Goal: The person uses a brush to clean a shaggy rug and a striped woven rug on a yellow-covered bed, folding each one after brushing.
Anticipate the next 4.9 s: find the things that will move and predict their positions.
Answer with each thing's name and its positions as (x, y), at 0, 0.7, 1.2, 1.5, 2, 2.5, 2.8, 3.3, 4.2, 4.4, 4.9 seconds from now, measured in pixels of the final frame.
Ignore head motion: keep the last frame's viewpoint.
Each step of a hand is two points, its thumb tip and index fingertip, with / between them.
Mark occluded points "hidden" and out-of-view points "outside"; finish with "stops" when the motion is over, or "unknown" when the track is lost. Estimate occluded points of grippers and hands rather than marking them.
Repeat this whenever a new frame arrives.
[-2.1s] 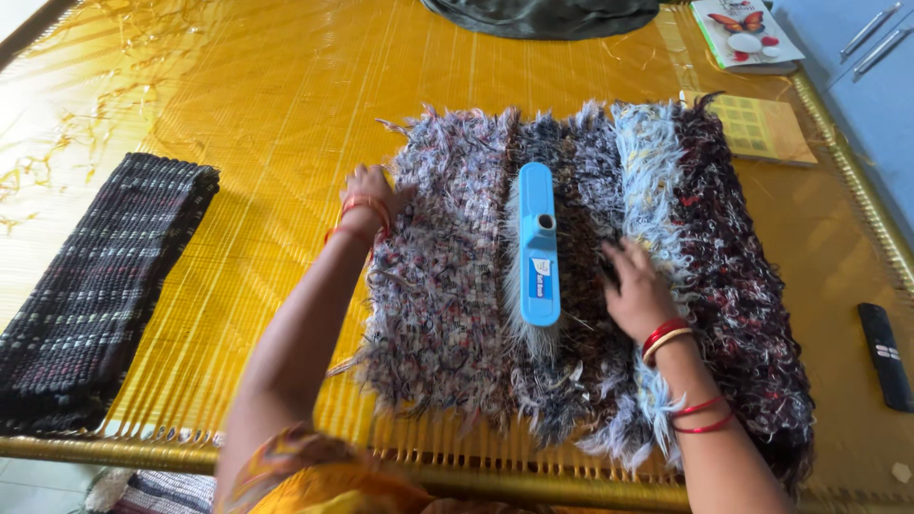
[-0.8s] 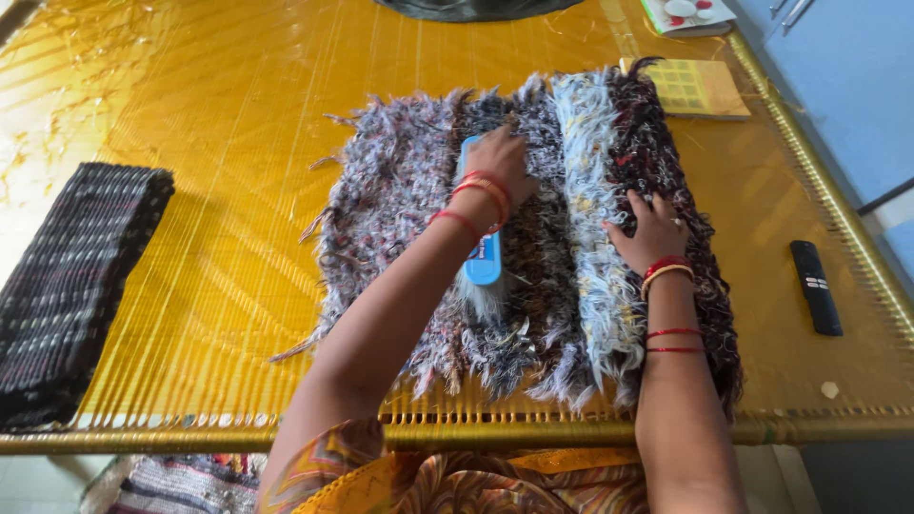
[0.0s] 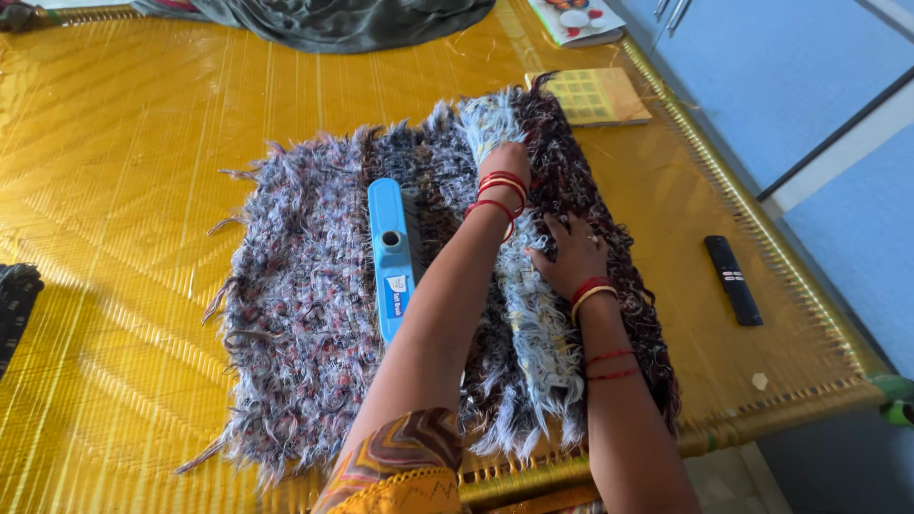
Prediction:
blue brush with grey bristles: (393, 257) (393, 257) (393, 257) (395, 266) (390, 263) (478, 196) (420, 237) (227, 186) (134, 212) (312, 190) (373, 257)
left hand: (521, 163)/(520, 159) (719, 313)/(735, 295) (424, 212)/(405, 179) (419, 240)/(370, 216) (420, 248)/(373, 218) (486, 181)/(455, 168) (432, 225)/(402, 203) (249, 170)/(204, 161) (150, 186)/(105, 187) (324, 168)/(297, 159) (386, 242)/(354, 222)

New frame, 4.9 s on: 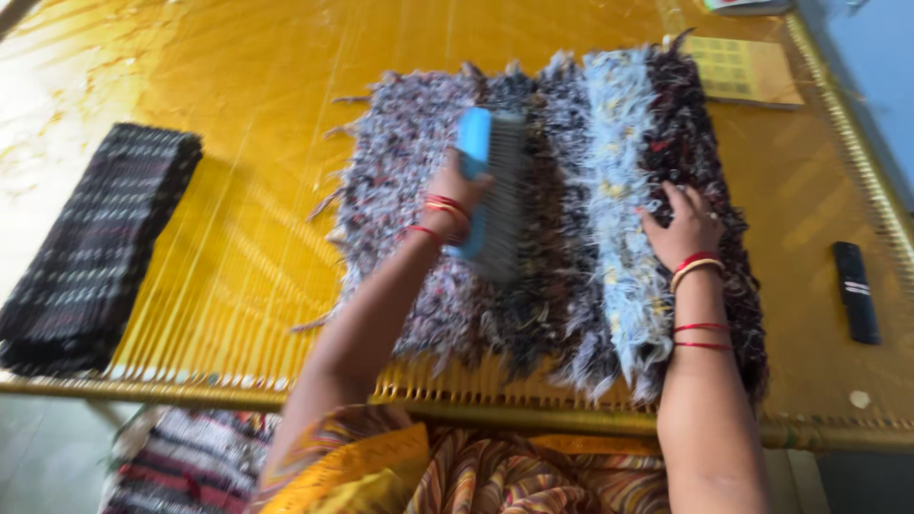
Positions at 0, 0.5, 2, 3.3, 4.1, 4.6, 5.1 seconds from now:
blue brush with grey bristles: (478, 188) (425, 164) (488, 250) (316, 182) (363, 186) (518, 119) (468, 132)
left hand: (487, 181)/(458, 157) (430, 155)/(403, 139) (489, 237)/(468, 209) (329, 168)/(295, 154) (374, 173)/(343, 153) (526, 104)/(500, 82) (470, 117)/(445, 103)

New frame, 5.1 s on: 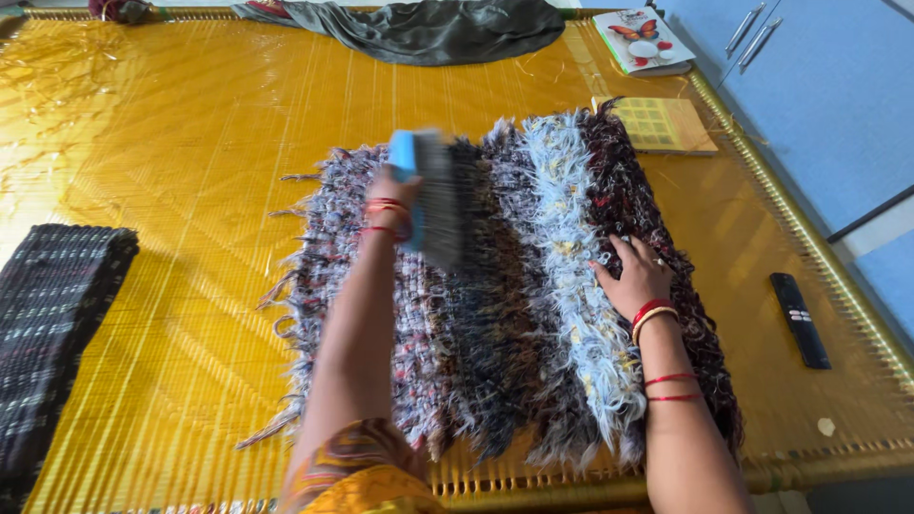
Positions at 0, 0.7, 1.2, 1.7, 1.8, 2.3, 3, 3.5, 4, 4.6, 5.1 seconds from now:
blue brush with grey bristles: (417, 196) (489, 232) (310, 253) (451, 253) (493, 276) (281, 311) (514, 349) (202, 359) (470, 297) (285, 294) (473, 247)
left hand: (418, 182)/(392, 170) (489, 217)/(466, 201) (321, 236)/(289, 219) (452, 239)/(430, 216) (495, 262)/(474, 239) (288, 299)/(254, 281) (522, 337)/(499, 304) (216, 348)/(177, 328) (472, 284)/(454, 253) (291, 282)/(261, 266) (477, 235)/(453, 209)

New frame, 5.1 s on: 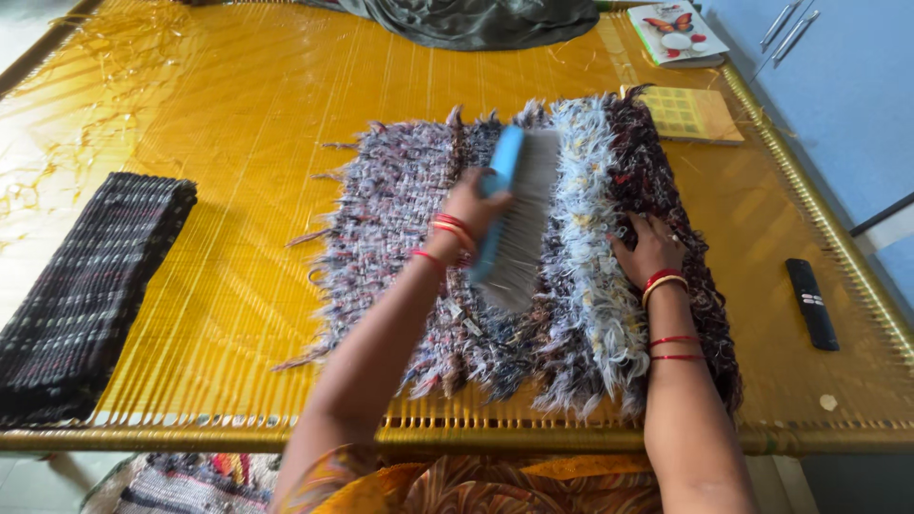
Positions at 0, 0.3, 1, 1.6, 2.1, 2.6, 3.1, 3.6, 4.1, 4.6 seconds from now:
blue brush with grey bristles: (504, 208) (485, 232) (497, 191) (318, 191) (510, 150) (406, 154) (248, 197) (252, 223) (242, 223) (242, 223)
left hand: (509, 196)/(488, 173) (487, 218)/(464, 198) (500, 175)/(478, 159) (332, 167)/(302, 161) (520, 135)/(492, 123) (413, 140)/(386, 129) (259, 191)/(229, 171) (275, 216)/(239, 197) (451, 242)/(420, 199) (604, 332)/(598, 280)
right hand: (610, 238)/(632, 213) (612, 237)/(634, 212) (610, 235)/(631, 211) (611, 236)/(631, 211) (609, 234)/(631, 209) (611, 238)/(632, 212) (611, 238)/(630, 212) (609, 235)/(630, 211) (686, 248)/(711, 244) (679, 255)/(706, 256)

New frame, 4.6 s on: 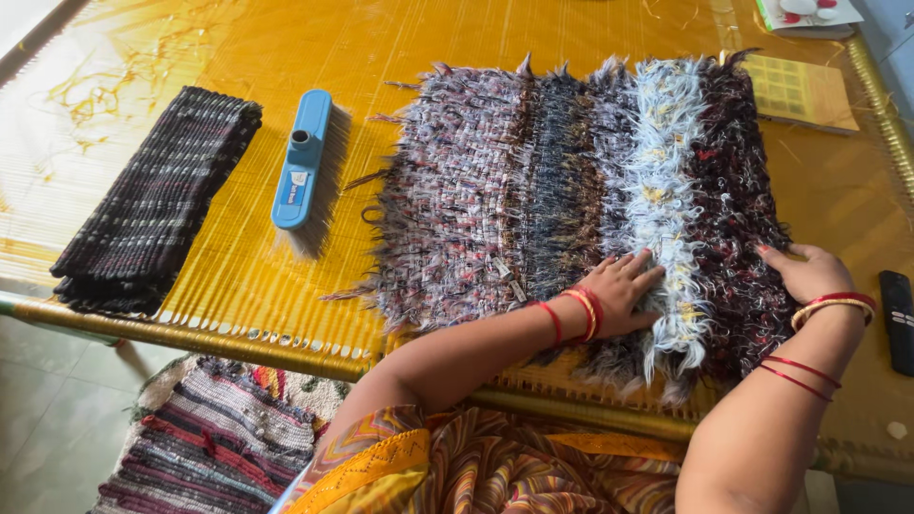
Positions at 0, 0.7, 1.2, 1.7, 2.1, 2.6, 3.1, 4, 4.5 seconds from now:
shaggy multicoloured rug: (583, 214) (567, 213) (519, 212) (513, 208) (514, 205) (507, 203) (501, 196) (510, 201) (513, 207)
left hand: (662, 320)/(663, 265) (609, 294)/(629, 281) (514, 170)/(522, 170) (528, 197)/(508, 172) (525, 200)/(503, 166) (576, 249)/(550, 185) (573, 269)/(568, 209) (546, 236)/(525, 179) (542, 231)/(520, 176)
right hand: (759, 249)/(789, 253) (678, 169)/(709, 142) (501, 196)/(510, 185) (500, 233)/(504, 212) (541, 155)/(571, 113) (544, 174)/(556, 141) (517, 100)/(530, 75) (540, 199)/(553, 159) (644, 174)/(657, 163)

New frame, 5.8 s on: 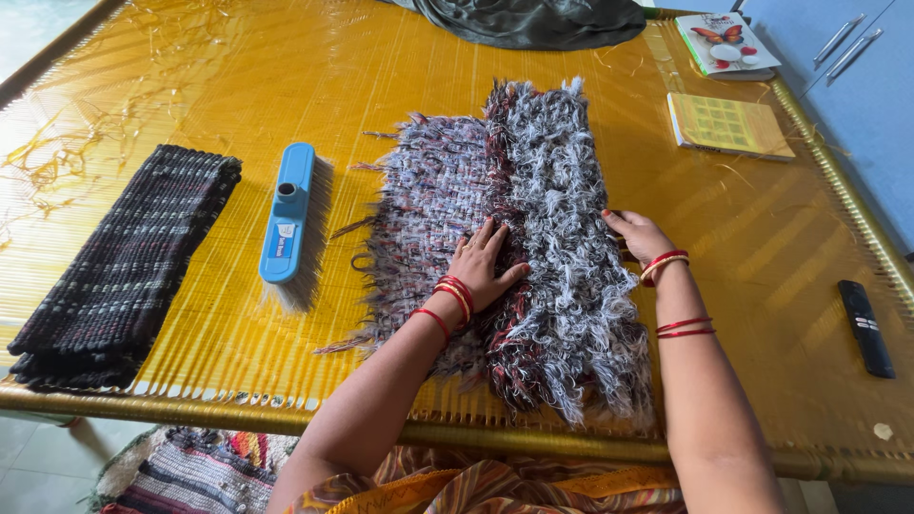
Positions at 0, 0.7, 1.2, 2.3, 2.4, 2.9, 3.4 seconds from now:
blue brush with grey bristles: (288, 214) (288, 214) (288, 214) (275, 207) (272, 206) (468, 171) (424, 162)
shaggy multicoloured rug: (503, 246) (503, 246) (505, 249) (523, 250) stops
left hand: (529, 270)/(502, 222) (521, 259)/(500, 219) (510, 253)/(501, 235) (298, 222)/(251, 209) (294, 220)/(254, 208) (471, 161)/(435, 162) (434, 158)/(400, 147)
right hand: (606, 211)/(602, 219) (608, 213)/(604, 222) (616, 205)/(611, 216) (640, 223)/(654, 209) (637, 215)/(657, 191) (546, 240)/(554, 201) (544, 239)/(550, 206)

